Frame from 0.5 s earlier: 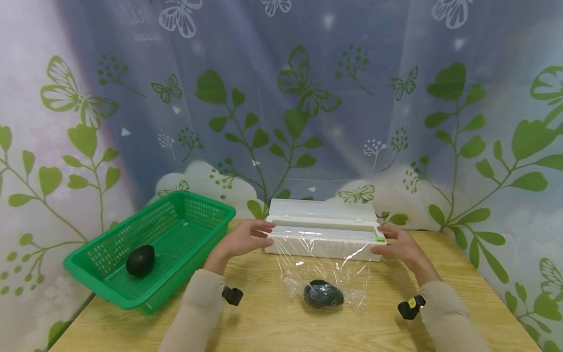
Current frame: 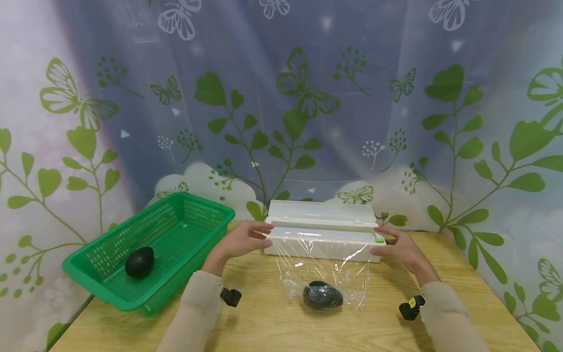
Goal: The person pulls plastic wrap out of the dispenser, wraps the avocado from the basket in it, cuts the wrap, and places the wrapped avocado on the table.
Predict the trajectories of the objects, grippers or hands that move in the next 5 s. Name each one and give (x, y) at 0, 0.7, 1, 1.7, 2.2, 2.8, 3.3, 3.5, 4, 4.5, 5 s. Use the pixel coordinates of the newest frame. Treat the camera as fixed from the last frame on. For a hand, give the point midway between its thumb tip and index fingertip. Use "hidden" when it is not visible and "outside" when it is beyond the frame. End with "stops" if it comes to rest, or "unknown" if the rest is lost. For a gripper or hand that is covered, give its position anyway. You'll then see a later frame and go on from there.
left hand: (273, 232) (272, 232) (272, 232) (272, 232) (272, 232) (286, 229) (316, 226) (325, 225) (349, 232) (366, 236) (376, 242)

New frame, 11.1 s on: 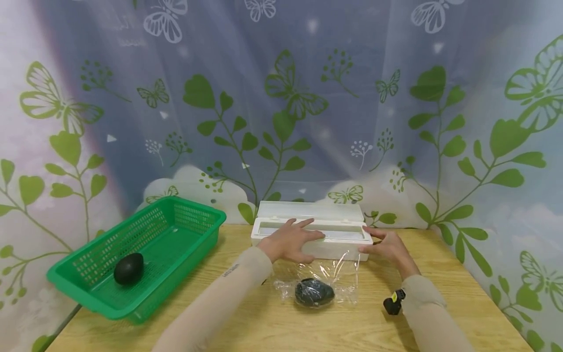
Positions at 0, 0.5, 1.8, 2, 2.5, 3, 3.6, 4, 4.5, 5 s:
clear plastic wrap sheet: (315, 272) (315, 272) (315, 272) (315, 272) (315, 272) (315, 272) (315, 272) (315, 272) (315, 272) (315, 286)
left hand: (318, 243) (308, 241) (277, 237) (266, 236) (257, 237) (258, 237) (275, 241) (293, 258) (302, 274) (305, 284)
right hand: (357, 233) (356, 233) (356, 233) (357, 233) (356, 233) (356, 232) (357, 229) (344, 236) (331, 253) (325, 263)

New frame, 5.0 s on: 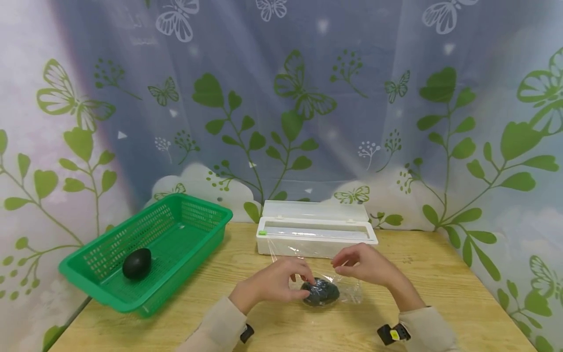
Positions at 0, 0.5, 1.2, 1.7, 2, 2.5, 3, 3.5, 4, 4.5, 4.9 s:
dark avocado: (320, 291) (319, 289) (315, 284) (315, 291) (316, 296) (314, 294) (316, 293) (314, 288) (312, 294) (312, 293) (310, 286)
clear plastic wrap sheet: (324, 284) (322, 287) (315, 285) (315, 292) (317, 297) (317, 293) (317, 294) (314, 289) (314, 295) (313, 294) (312, 288)
left hand: (311, 284) (311, 284) (307, 273) (307, 278) (308, 283) (297, 273) (308, 280) (308, 278) (306, 280) (307, 277) (306, 274)
right hand: (331, 263) (326, 272) (320, 273) (318, 279) (319, 282) (319, 280) (321, 275) (319, 279) (315, 281) (314, 277) (312, 274)

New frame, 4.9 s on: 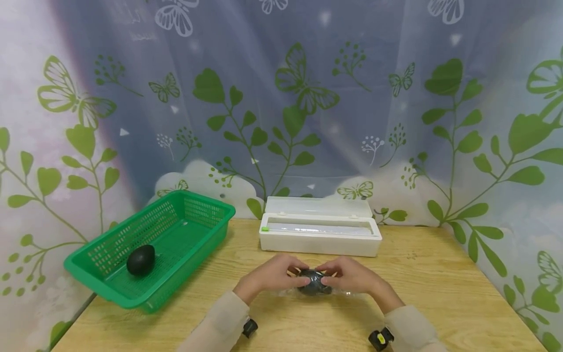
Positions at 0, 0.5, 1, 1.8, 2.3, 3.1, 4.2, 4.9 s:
dark avocado: (313, 283) (314, 280) (309, 279) (313, 280) (315, 284) (311, 255) (313, 281) (310, 287)
clear plastic wrap sheet: (315, 285) (324, 289) (309, 297) (315, 297) (316, 299) (311, 262) (313, 283) (310, 289)
left hand: (309, 270) (306, 258) (304, 262) (308, 264) (309, 270) (307, 249) (309, 268) (305, 263)
right hand: (315, 270) (321, 275) (319, 281) (313, 271) (316, 274) (314, 249) (315, 268) (316, 275)

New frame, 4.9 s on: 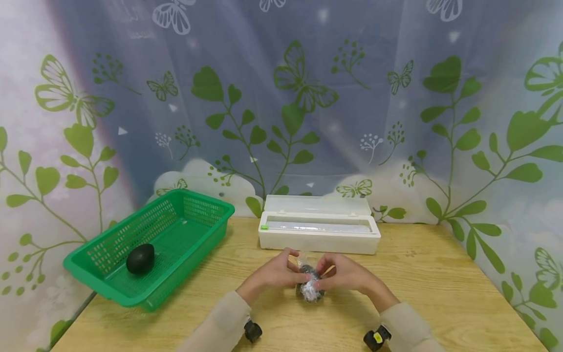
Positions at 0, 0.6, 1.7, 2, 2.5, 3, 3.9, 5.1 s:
dark avocado: (309, 285) (309, 288) (310, 290) (310, 289) (311, 290) (314, 289) (348, 273) (426, 275)
clear plastic wrap sheet: (309, 286) (309, 289) (310, 290) (310, 288) (311, 288) (314, 287) (348, 271) (427, 273)
left hand: (304, 261) (307, 262) (309, 273) (308, 270) (304, 269) (306, 269) (337, 252) (410, 260)
right hand: (315, 273) (315, 272) (315, 259) (315, 271) (314, 276) (317, 277) (349, 260) (424, 261)

